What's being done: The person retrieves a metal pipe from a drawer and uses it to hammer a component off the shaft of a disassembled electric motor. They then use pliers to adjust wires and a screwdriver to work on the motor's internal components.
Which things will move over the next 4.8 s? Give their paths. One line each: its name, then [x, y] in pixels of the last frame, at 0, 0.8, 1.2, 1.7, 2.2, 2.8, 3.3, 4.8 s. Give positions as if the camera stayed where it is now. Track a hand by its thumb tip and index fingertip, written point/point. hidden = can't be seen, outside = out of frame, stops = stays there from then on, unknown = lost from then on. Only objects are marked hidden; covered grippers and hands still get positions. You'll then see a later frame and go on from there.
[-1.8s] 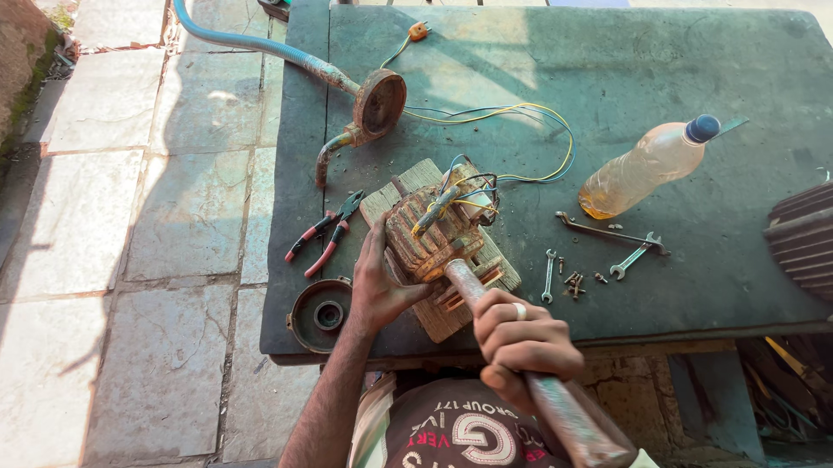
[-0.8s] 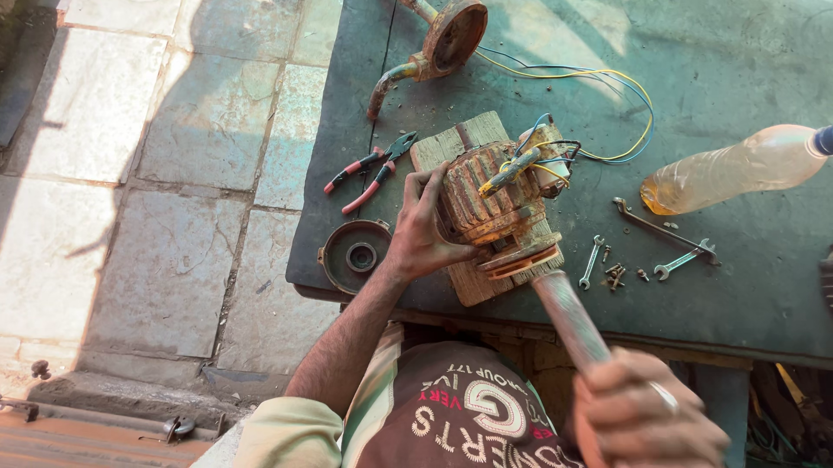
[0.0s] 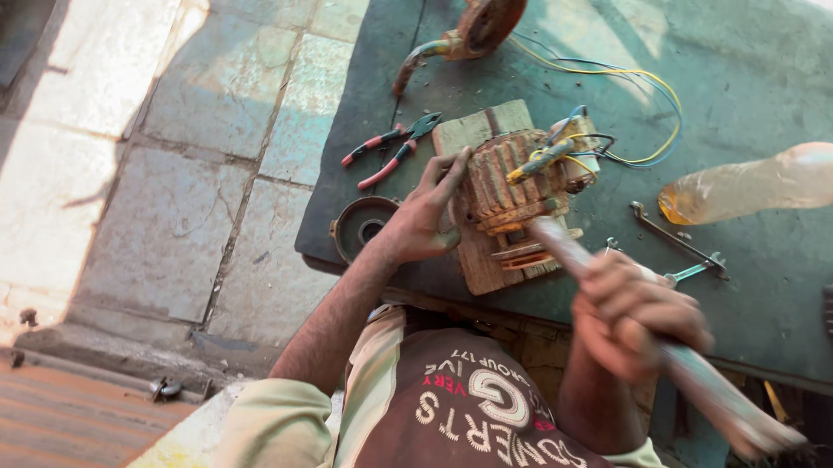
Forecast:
metal pipe: [651, 331] [722, 336] [662, 261] [748, 351] [716, 323] [708, 269] [732, 264] [733, 287]
rusty electric motor with wires: [518, 186] [550, 176] [564, 174] [596, 174] [709, 202] [709, 202] [666, 186] [570, 190]
left hand: [454, 232]/[468, 143] [492, 230]/[471, 126] [488, 225]/[475, 126] [481, 210]/[505, 107] [487, 181]/[493, 108] [581, 200]/[558, 108] [584, 181]/[544, 117] [557, 213]/[537, 126]
right hand: [627, 325]/[632, 326] [798, 373]/[757, 358] [686, 251]/[673, 259] [727, 315]/[719, 332] [708, 307]/[731, 297] [687, 280]/[711, 271] [692, 292]/[713, 280] [652, 177]/[578, 163]

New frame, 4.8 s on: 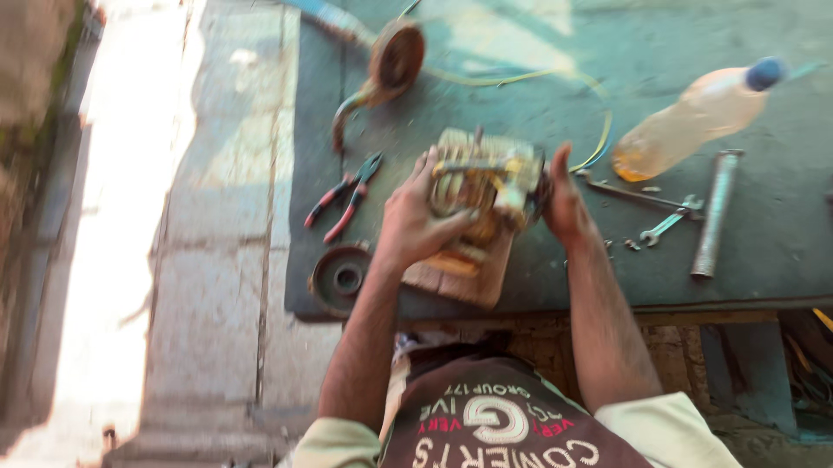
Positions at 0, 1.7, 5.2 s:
rusty electric motor with wires: [479, 192] [544, 229] hidden
red and black pliers: [348, 196] hidden [506, 285]
right hand: [569, 153]/[508, 163] [578, 343]/[534, 285] [506, 310]/[505, 301]

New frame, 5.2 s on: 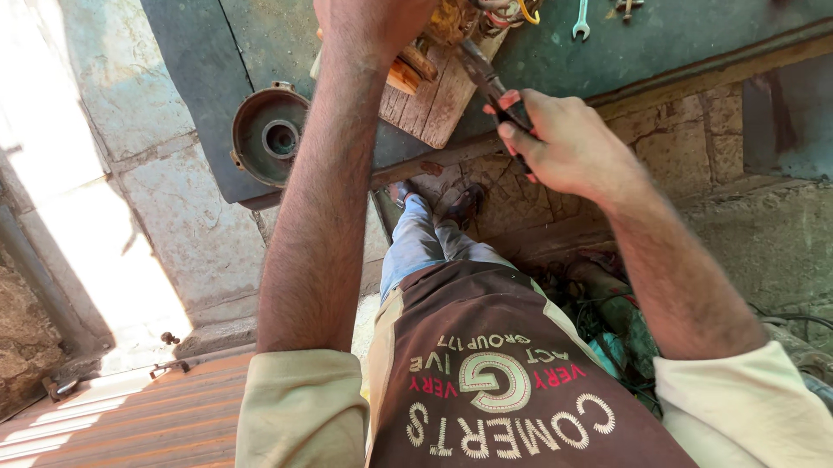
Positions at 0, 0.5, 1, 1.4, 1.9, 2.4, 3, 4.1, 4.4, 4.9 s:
red and black pliers: [497, 97] [457, 143] [472, 124] [471, 129] [478, 123] stops
right hand: [503, 133]/[499, 119] [460, 156]/[438, 141] [464, 161]/[466, 147] [473, 153]/[483, 136] [498, 156]/[488, 124] [507, 150]/[493, 109] [501, 157]/[488, 125] [498, 163]/[476, 126] [496, 159]/[483, 121] [505, 156]/[486, 127]

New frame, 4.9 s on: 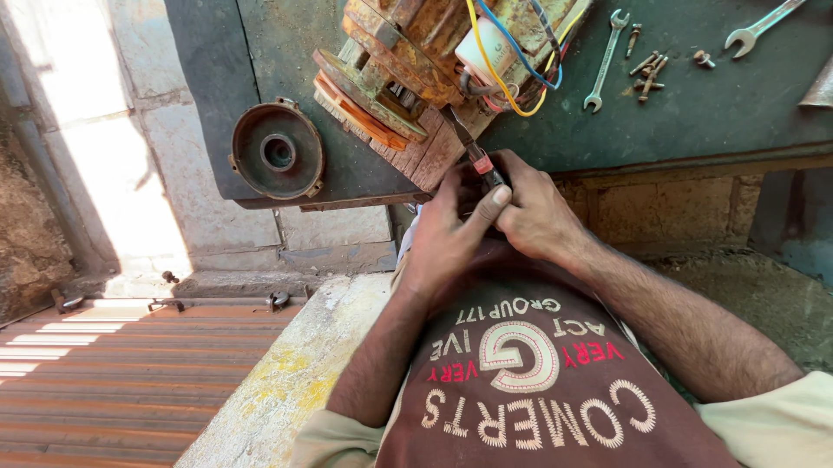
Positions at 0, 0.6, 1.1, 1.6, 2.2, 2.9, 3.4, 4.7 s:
red and black pliers: [479, 160] [486, 158] [483, 158] [482, 171] [481, 166] [486, 166] [485, 162] [557, 214]
left hand: [501, 196]/[482, 170] [506, 179]/[514, 173] [501, 181]/[504, 167] [504, 199]/[483, 166] [495, 182]/[485, 172] [496, 176]/[483, 187] [513, 182]/[521, 158] [479, 249]/[484, 222]
right hand: [496, 201]/[484, 166] [506, 204]/[496, 172] [498, 211]/[493, 174] [492, 218]/[479, 179] [486, 205]/[486, 167] [499, 205]/[504, 189] [510, 202]/[499, 184] [569, 262]/[544, 225]

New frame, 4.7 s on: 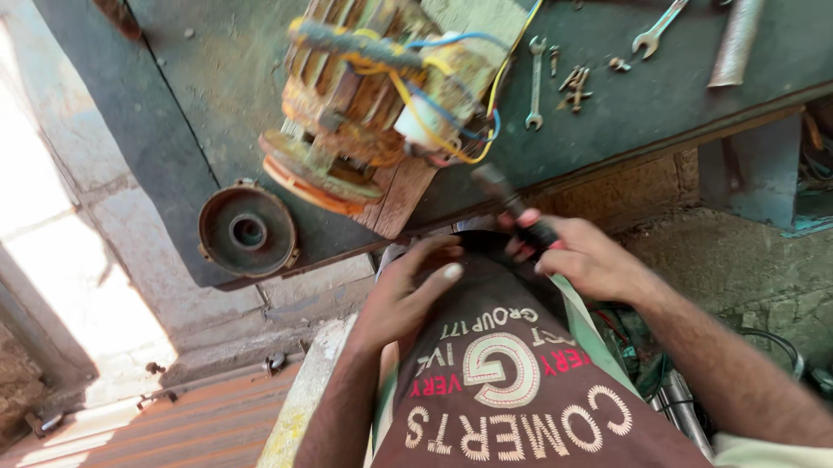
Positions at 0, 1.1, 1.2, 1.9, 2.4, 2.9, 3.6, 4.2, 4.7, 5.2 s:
rusty electric motor with wires: [362, 101] [362, 101] [362, 101] [425, 73] [430, 49] [435, 64] [442, 69] [448, 64] [450, 50] [451, 46]
red and black pliers: [523, 221] [811, 15] stops
small open-ended wrench: [536, 83] [611, 65] [599, 79] [635, 109] [462, 187] [455, 185] [460, 185] [464, 185] [470, 178] [471, 174]
left hand: [458, 268]/[457, 239] [388, 62]/outside [412, 32]/outside [395, 28]/outside [390, 0]/outside [399, 19]/outside [410, 29]/outside [435, 18]/outside [455, 2]/outside outside
right hand: [543, 260]/[514, 229] [568, 113]/[599, 101] [573, 113]/[600, 99] [596, 128]/[586, 128] [470, 184]/[494, 180] [457, 169]/[477, 165] [467, 171]/[491, 177] [481, 178]/[504, 172] [470, 171]/[495, 177] [472, 166]/[497, 178]

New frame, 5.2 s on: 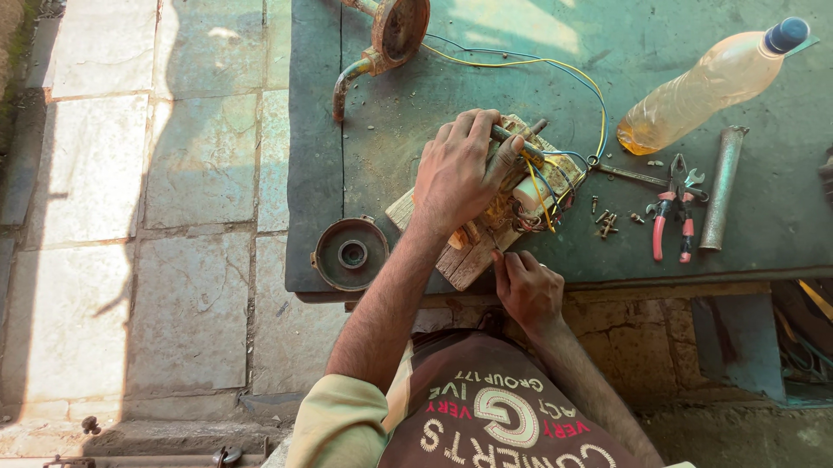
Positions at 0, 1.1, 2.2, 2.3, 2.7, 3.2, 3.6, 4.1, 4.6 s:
rusty electric motor with wires: [497, 185] [509, 188] [508, 195] [506, 194] [501, 195] [463, 155] [444, 134] [426, 135] [427, 134]
small open-ended wrench: [497, 248] [490, 244] [499, 243] [497, 244] [494, 247] [484, 217] [481, 199] [446, 184] [455, 188]
wooden block: [479, 208] [479, 208] [479, 208] [479, 208] [479, 208] [486, 194] [477, 167] [413, 138] [413, 138]
left hand: [519, 140]/[494, 118] [530, 144]/[505, 121] [551, 171]/[526, 131] [553, 169]/[531, 128] [550, 168]/[537, 153] [497, 99]/[480, 103] [459, 59]/[452, 63] [441, 54]/[436, 65] [443, 54]/[440, 62]
right hand: [495, 255]/[509, 271] [483, 248]/[499, 268] [497, 253]/[510, 256] [497, 253]/[511, 254] [492, 252]/[504, 257] [484, 223]/[497, 229] [480, 209]/[488, 199] [449, 196]/[456, 186] [457, 201]/[470, 193]

